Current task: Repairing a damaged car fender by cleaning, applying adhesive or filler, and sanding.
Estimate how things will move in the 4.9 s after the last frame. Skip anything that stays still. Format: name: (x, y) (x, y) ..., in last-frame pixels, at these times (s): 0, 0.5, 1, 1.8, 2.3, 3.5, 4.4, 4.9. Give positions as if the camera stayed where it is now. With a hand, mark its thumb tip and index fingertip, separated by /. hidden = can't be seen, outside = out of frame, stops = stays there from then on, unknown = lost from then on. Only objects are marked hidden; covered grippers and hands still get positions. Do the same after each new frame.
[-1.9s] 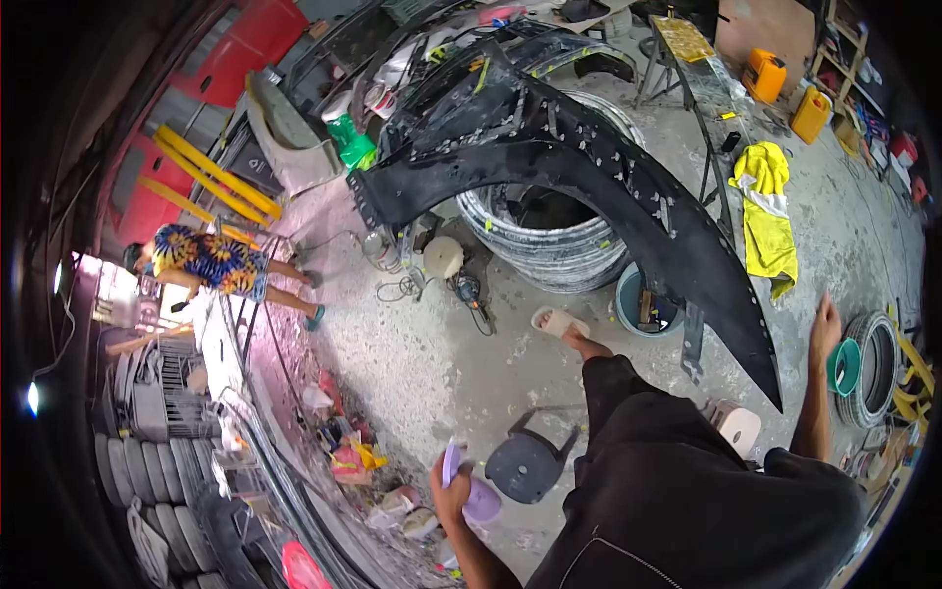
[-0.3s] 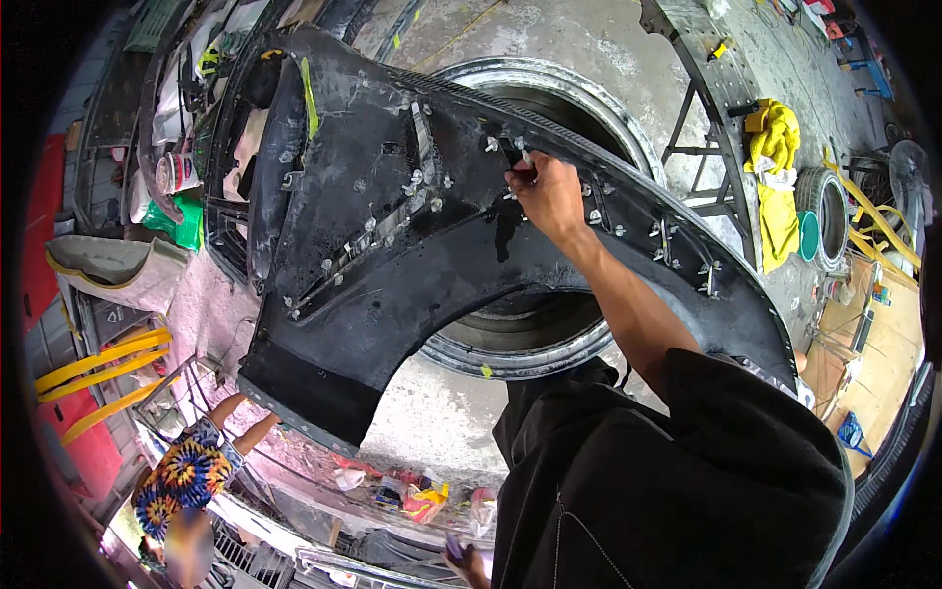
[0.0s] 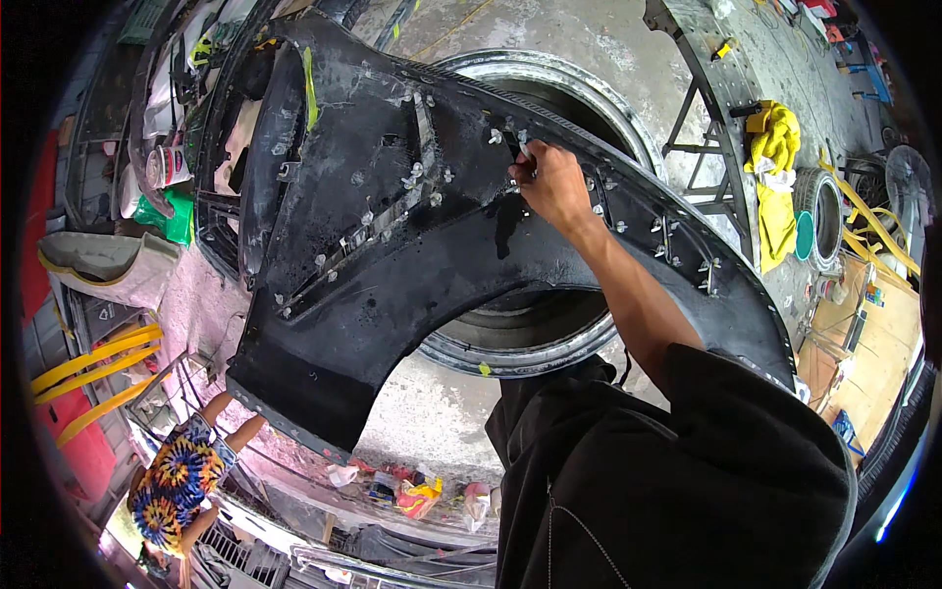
purple spray bottle: (463, 549) (483, 549) (451, 366) (452, 332) (454, 332) (460, 333) (460, 335) (445, 338)
small dark hand tool: (523, 162) (519, 163) (531, 198) (512, 199) (526, 203) (547, 176) (538, 189) (536, 186)
left hand: (478, 546)/(457, 542) (481, 535)/(461, 524) (463, 336)/(459, 263) (467, 292)/(451, 243) (468, 293)/(446, 245) (463, 293)/(458, 238) stops
right hand: (521, 168)/(527, 161) (514, 175)/(517, 159) (525, 189)/(522, 182) (517, 177)/(518, 177) (526, 186)/(524, 182) (535, 181)/(531, 171) (535, 198)/(526, 174) (546, 173)/(538, 162)

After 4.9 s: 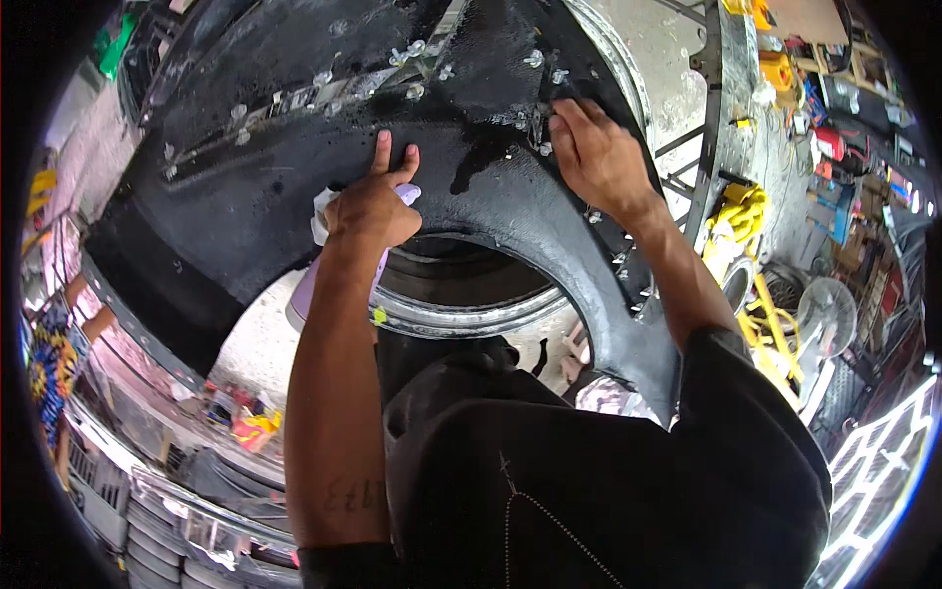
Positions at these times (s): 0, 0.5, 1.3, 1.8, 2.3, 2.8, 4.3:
purple spray bottle: (346, 265) (328, 277) stops
right hand: (558, 125)/(553, 110) (548, 128)/(542, 117) (554, 132)/(552, 121) (538, 132)/(541, 123) (538, 131)/(543, 124) (540, 134)/(544, 124) (551, 107)/(557, 108)

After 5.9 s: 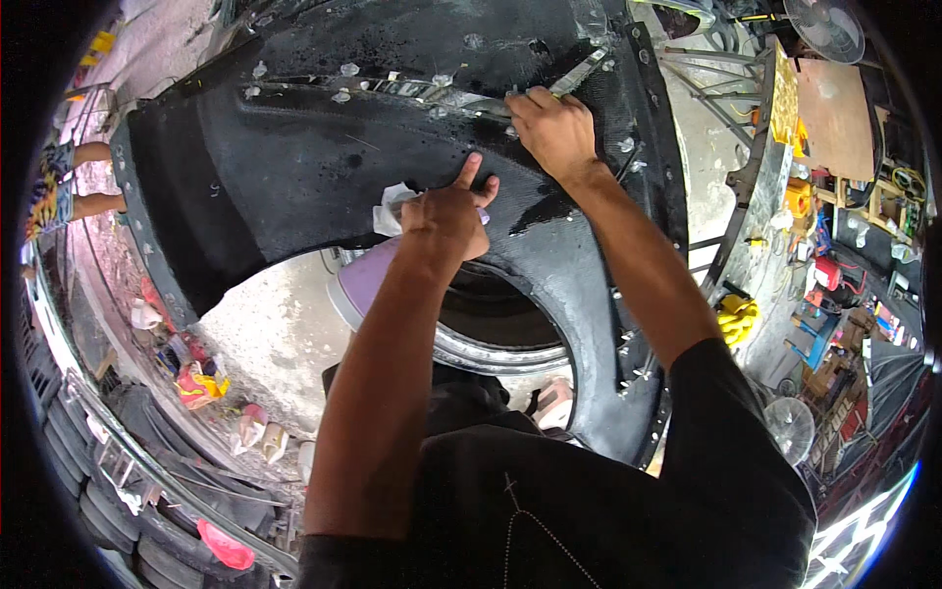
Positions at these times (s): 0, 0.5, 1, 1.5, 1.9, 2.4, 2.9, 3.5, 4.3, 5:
small dark hand tool: hidden hidden (539, 112) (540, 108) (540, 104) (541, 100) (552, 102) (566, 104) hidden hidden
right hand: (519, 110)/(515, 97) (533, 98)/(538, 97) (529, 116)/(548, 121) (519, 111)/(533, 108) (570, 88)/(583, 97) (535, 109)/(542, 100) (522, 110)/(536, 109) (568, 112)/(575, 107) (514, 131)/(528, 126) (538, 100)/(541, 93)

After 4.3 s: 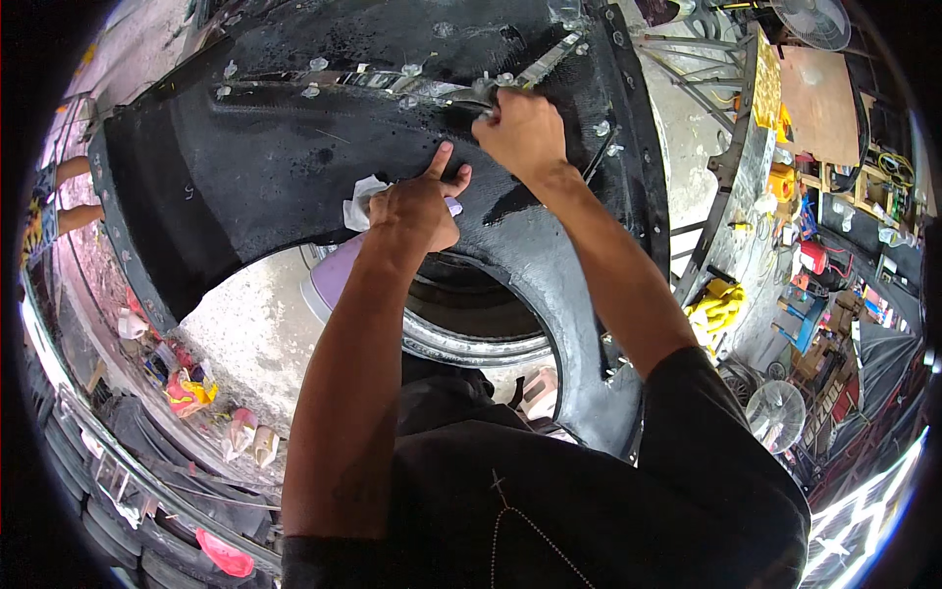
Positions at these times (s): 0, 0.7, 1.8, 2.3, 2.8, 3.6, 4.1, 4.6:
purple spray bottle: (343, 264) (341, 266) (419, 265) (461, 237) (435, 219) (243, 203) (264, 200) (268, 210)
white tissue: (361, 203) (360, 204) (377, 204) (400, 199) hidden hidden hidden hidden
small dark hand tool: hidden hidden (534, 87) (569, 305) (575, 430) hidden hidden hidden
left hand: (430, 222)/(468, 173) (426, 222)/(467, 176) (450, 222)/(460, 175) (502, 137)/(464, 139) (493, 123)/(459, 128) (223, 102)/(225, 118) (259, 95)/(266, 107) (292, 103)/(299, 113)
right hand: (488, 118)/(503, 112) (513, 86)/(515, 78) (534, 98)/(540, 90) (643, 338)/(652, 342) (571, 415)/(576, 421) (480, 491)/(484, 493) (470, 494)/(475, 496) (469, 492)/(474, 494)

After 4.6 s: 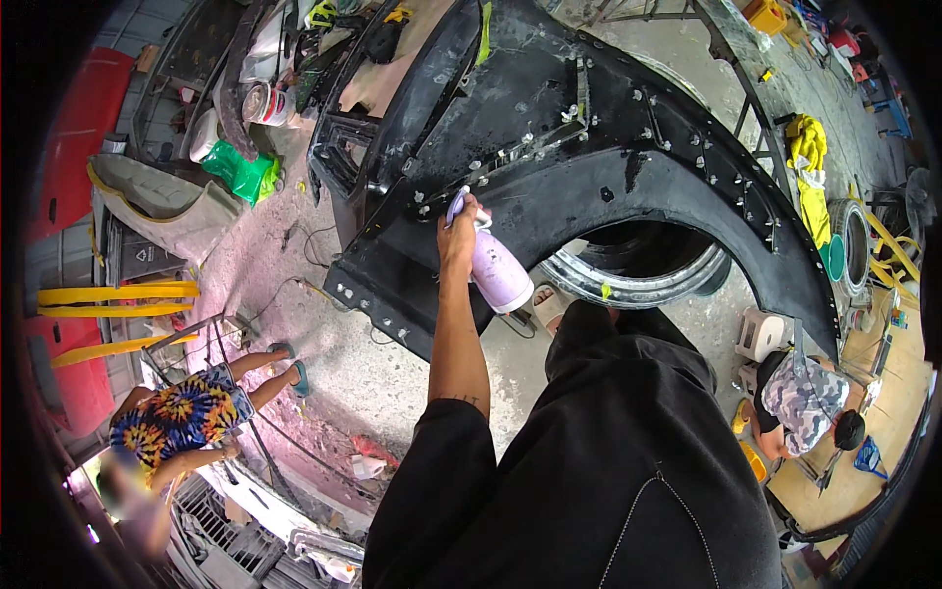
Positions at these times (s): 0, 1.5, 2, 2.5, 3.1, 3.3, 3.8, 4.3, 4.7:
purple spray bottle: (495, 267) (571, 227) (627, 254) (714, 336) (841, 214) (821, 215) stops
white tissue: hidden hidden (565, 243) (572, 328) (575, 394) hidden hidden hidden hidden
left hand: (473, 195)/(478, 201) (560, 159)/(563, 164) (646, 240)/(635, 219) (737, 354)/(723, 295) (576, 388)/(566, 391) (540, 419)/(527, 424) (474, 438)/(466, 449) (311, 339)/(313, 333) (347, 263)/(347, 271)
right hand: (734, 429)/(739, 431) (728, 433)/(733, 435) (715, 440)/(720, 442) (687, 374)/(705, 338) (832, 208)/(839, 216) (816, 206)/(826, 214) (832, 274)/(830, 262) (779, 376)/(779, 353) (817, 284)/(825, 278)

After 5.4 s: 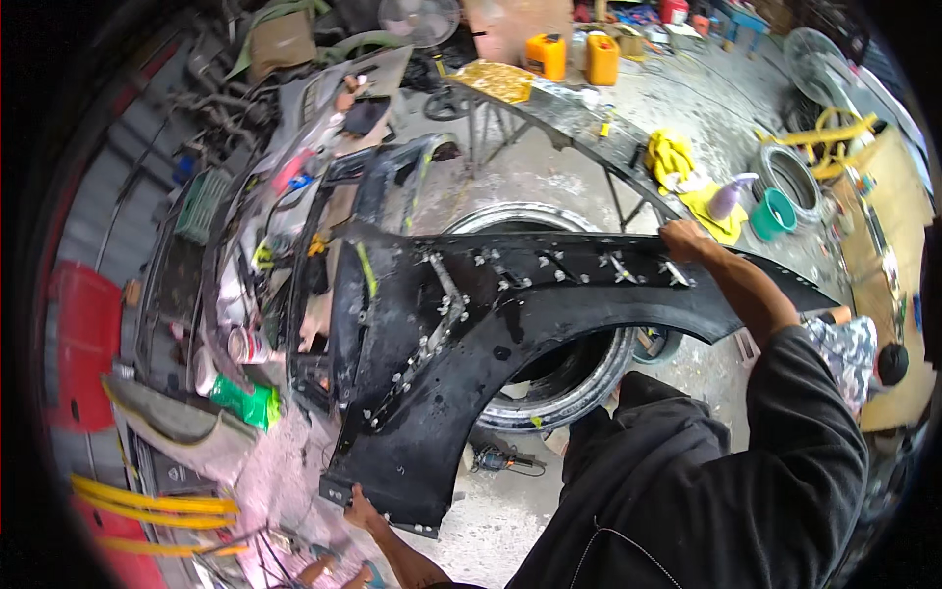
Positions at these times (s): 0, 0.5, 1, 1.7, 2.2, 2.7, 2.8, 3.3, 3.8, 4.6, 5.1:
black car fender: (489, 318) (406, 232) outside hidden (409, 355) (480, 355) (479, 358) (495, 387) (557, 390) (553, 365) (536, 366)
left hand: (355, 483)/(360, 492) (278, 489)/(265, 493) (164, 481)/(154, 482) (190, 579)/(181, 571) outside outside (643, 570)/(630, 577) (643, 556)/(633, 553) (666, 543)/(674, 539) (720, 495)/(720, 492) (575, 486)/(574, 487)
right hand: (674, 249)/(672, 243) (706, 169)/(683, 133) unknown

